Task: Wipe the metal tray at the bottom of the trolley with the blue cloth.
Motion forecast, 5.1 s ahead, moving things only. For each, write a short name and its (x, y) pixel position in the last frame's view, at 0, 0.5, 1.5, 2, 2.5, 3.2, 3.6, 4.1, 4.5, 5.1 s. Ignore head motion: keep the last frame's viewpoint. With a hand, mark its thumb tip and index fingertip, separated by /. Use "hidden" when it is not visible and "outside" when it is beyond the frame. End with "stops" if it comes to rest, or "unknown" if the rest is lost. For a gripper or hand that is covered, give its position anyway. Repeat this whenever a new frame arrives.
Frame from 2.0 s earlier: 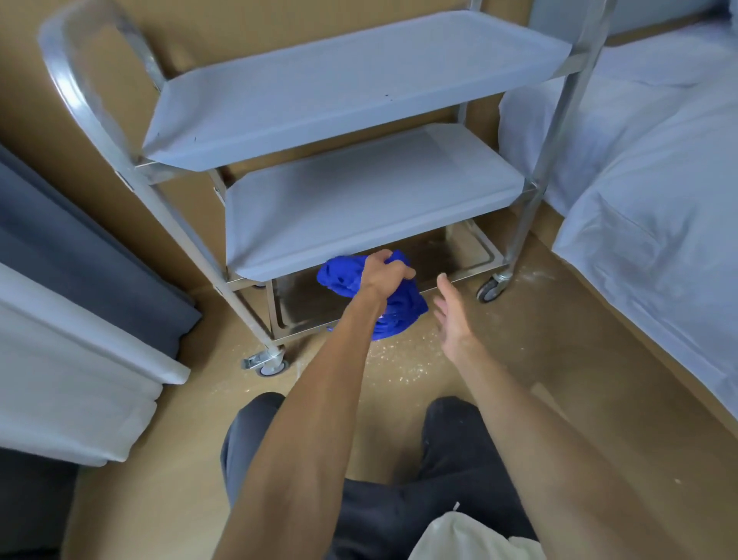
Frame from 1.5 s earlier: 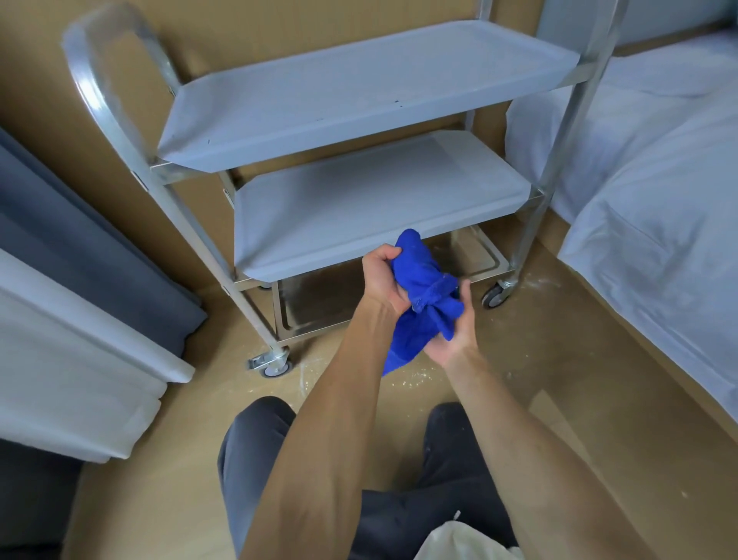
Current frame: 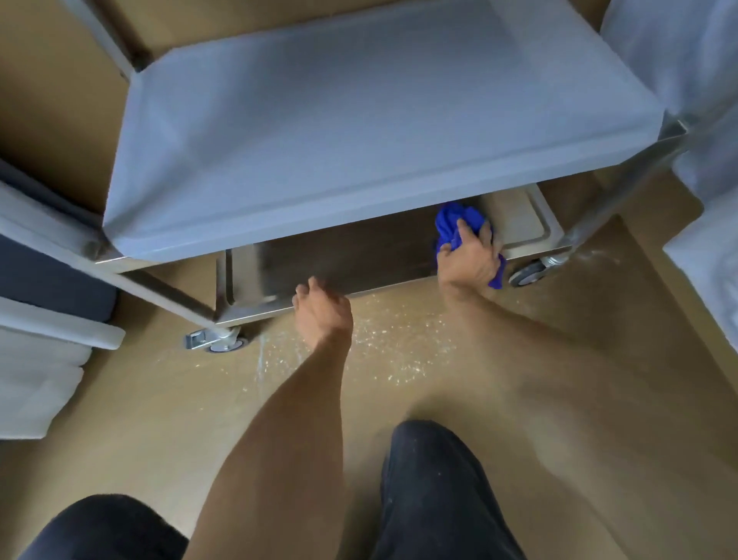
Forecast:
blue cloth: (466, 238) (409, 253) (390, 257) (323, 270) (487, 238) (364, 252) (550, 215) (362, 240) (471, 236) (299, 288)
three-tier metal trolley: (375, 133) (352, 146) (323, 136) (365, 135) (383, 145) (383, 137) (381, 134) (381, 134) (397, 115) (400, 120)
left hand: (329, 299)/(320, 289) (194, 300)/(184, 307) (193, 304)/(197, 315) (198, 302)/(196, 320) (331, 287)/(333, 298) (335, 281)/(328, 300) (368, 256)/(347, 252) (306, 276)/(306, 280) (190, 281)/(189, 302) (196, 284)/(190, 306)
right hand: (447, 247)/(458, 225) (383, 254)/(393, 237) (363, 267)/(377, 251) (304, 293)/(311, 271) (464, 245)/(473, 225) (339, 279)/(345, 259) (520, 217)/(541, 203) (336, 257)/(337, 236) (450, 232)/(463, 218) (283, 315)/(290, 291)

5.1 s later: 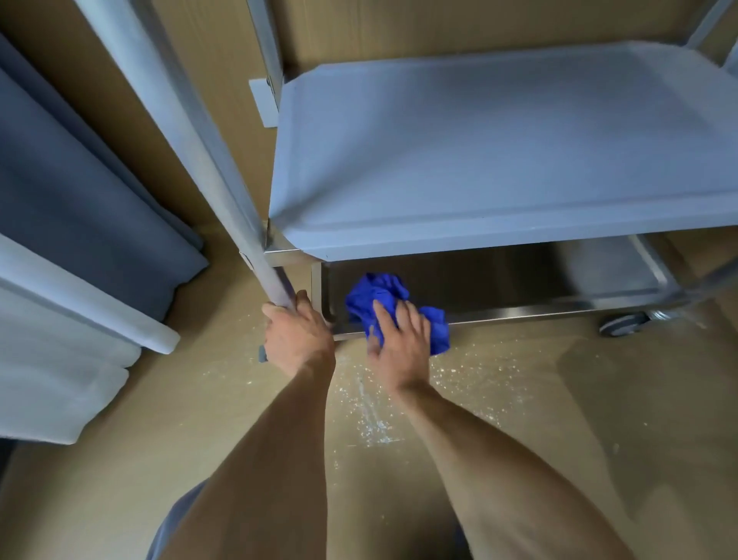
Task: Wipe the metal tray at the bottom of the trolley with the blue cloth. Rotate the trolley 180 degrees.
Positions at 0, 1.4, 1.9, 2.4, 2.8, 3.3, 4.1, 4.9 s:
blue cloth: (392, 311) (415, 417) (526, 552) hidden hidden hidden hidden hidden
three-tier metal trolley: (502, 156) hidden (522, 144) (522, 144) (522, 144) (540, 117) (549, 39) outside
right hand: (375, 339)/(378, 313) (403, 401)/(395, 390) (552, 487)/(489, 469) unknown

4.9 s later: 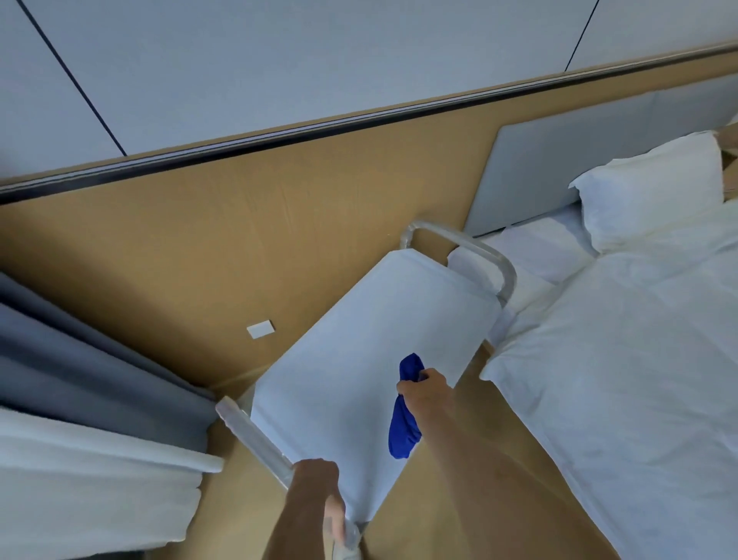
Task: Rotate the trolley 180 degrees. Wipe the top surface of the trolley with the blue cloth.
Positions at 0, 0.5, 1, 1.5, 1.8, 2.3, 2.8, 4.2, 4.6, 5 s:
blue cloth: (406, 409) (479, 491) (526, 471) (525, 501) (513, 502) (460, 471) (423, 442) (439, 303) (405, 315) (297, 356)
three-tier metal trolley: (371, 375) (420, 426) (470, 448) (482, 440) (468, 443) (403, 447) (340, 411) (346, 311) (352, 308) (339, 311)
left hand: (345, 528)/(329, 499) outside outside (406, 440)/(406, 450) (393, 451)/(398, 456) (347, 501)/(356, 497) (334, 499)/(344, 487) (381, 338)/(363, 313) (266, 347)/(244, 321) (202, 347)/(201, 371)
right hand: (403, 385)/(414, 384) (473, 462)/(484, 463) (522, 449)/(529, 442) (509, 499)/(515, 484) (497, 506)/(501, 482) (449, 489)/(446, 461) (410, 455)/(411, 431) (424, 324)/(429, 306) (395, 333)/(399, 315) (277, 384)/(284, 363)

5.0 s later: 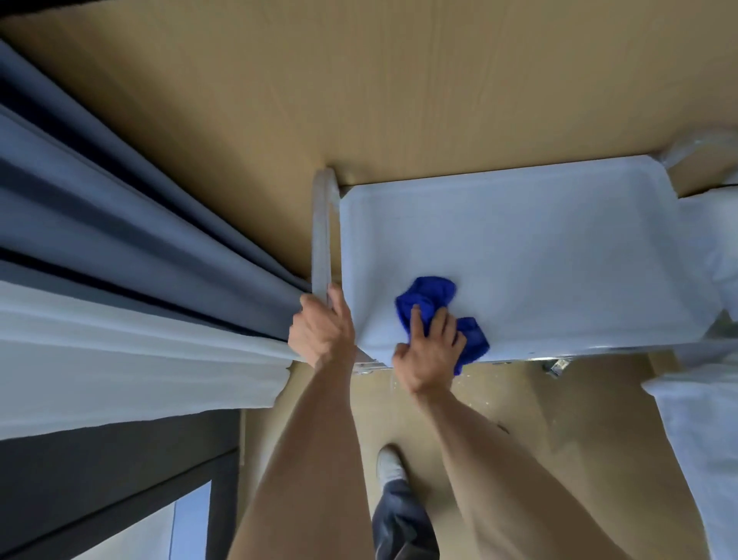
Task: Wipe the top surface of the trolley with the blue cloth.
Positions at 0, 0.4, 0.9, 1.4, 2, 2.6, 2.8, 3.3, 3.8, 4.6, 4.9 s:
blue cloth: (437, 319) (453, 315) (413, 330) (412, 343) (403, 362) (550, 357) (630, 356) (652, 355) (705, 351) (491, 356) (402, 362)
three-tier metal trolley: (513, 271) (506, 271) (519, 284) (508, 340) (507, 372) (516, 375) (516, 375) (516, 375) (516, 375) (504, 371) (496, 362)
left hand: (326, 284)/(320, 312) (335, 278)/(328, 305) (343, 300)/(336, 312) (354, 354)/(346, 354) (352, 378)/(348, 364) (370, 377)/(345, 376) (469, 368)/(460, 356) (513, 360)/(504, 365) (415, 363)/(373, 371) (364, 379)/(357, 369) (364, 374)/(360, 371)
right hand: (406, 350)/(416, 319) (438, 353)/(443, 317) (390, 372)/(394, 332) (400, 375)/(393, 344) (399, 380)/(385, 365) (529, 363)/(548, 350) (609, 359)/(646, 351) (620, 350)/(641, 340) (696, 351)/(722, 340) (448, 371)/(471, 359) (390, 373)/(390, 356)

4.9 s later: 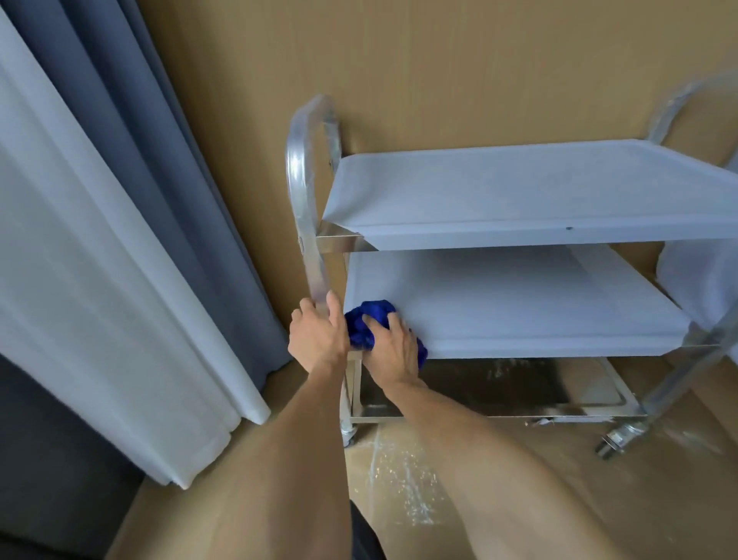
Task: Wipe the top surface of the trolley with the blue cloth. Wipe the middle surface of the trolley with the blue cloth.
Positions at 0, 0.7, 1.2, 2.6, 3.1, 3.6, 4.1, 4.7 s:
blue cloth: (381, 329) (536, 328) (372, 342) (551, 336) (683, 316) (514, 292) (668, 310) (625, 295)
left hand: (323, 291)/(320, 311) (336, 290)/(329, 308) (345, 288)/(341, 306) (403, 339)/(392, 345) (494, 305)/(487, 316) (480, 307)/(479, 318) (491, 308)/(484, 317) (487, 309)/(480, 314)
right hand: (363, 344)/(366, 319) (517, 323)/(519, 321) (342, 369)/(356, 328) (533, 353)/(538, 325) (694, 308)/(698, 309) (490, 298)/(493, 287) (626, 304)/(655, 303) (603, 301)/(627, 274)

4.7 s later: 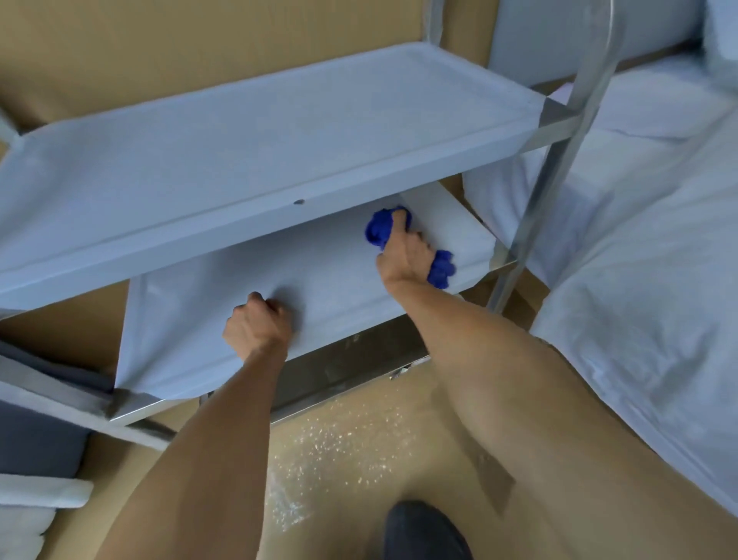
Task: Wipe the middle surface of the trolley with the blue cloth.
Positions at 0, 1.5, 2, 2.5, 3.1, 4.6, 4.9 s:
blue cloth: (407, 244) (83, 355) (174, 338) (417, 244) (162, 304) (456, 226) (432, 231)
three-tier metal trolley: (311, 283) (224, 305) (260, 293) (309, 278) (283, 275) (310, 279) (310, 279)
left hand: (262, 308)/(260, 314) outside (85, 413)/(41, 425) (87, 411)/(80, 409) (81, 397)/(73, 407) (317, 259)/(298, 249) (291, 273)/(296, 277)
right hand: (389, 256)/(405, 219) (52, 386)/(73, 361) (160, 355)/(163, 335) (384, 252)/(409, 242) (146, 323)/(148, 314) (438, 223)/(445, 214) (403, 224)/(415, 217)

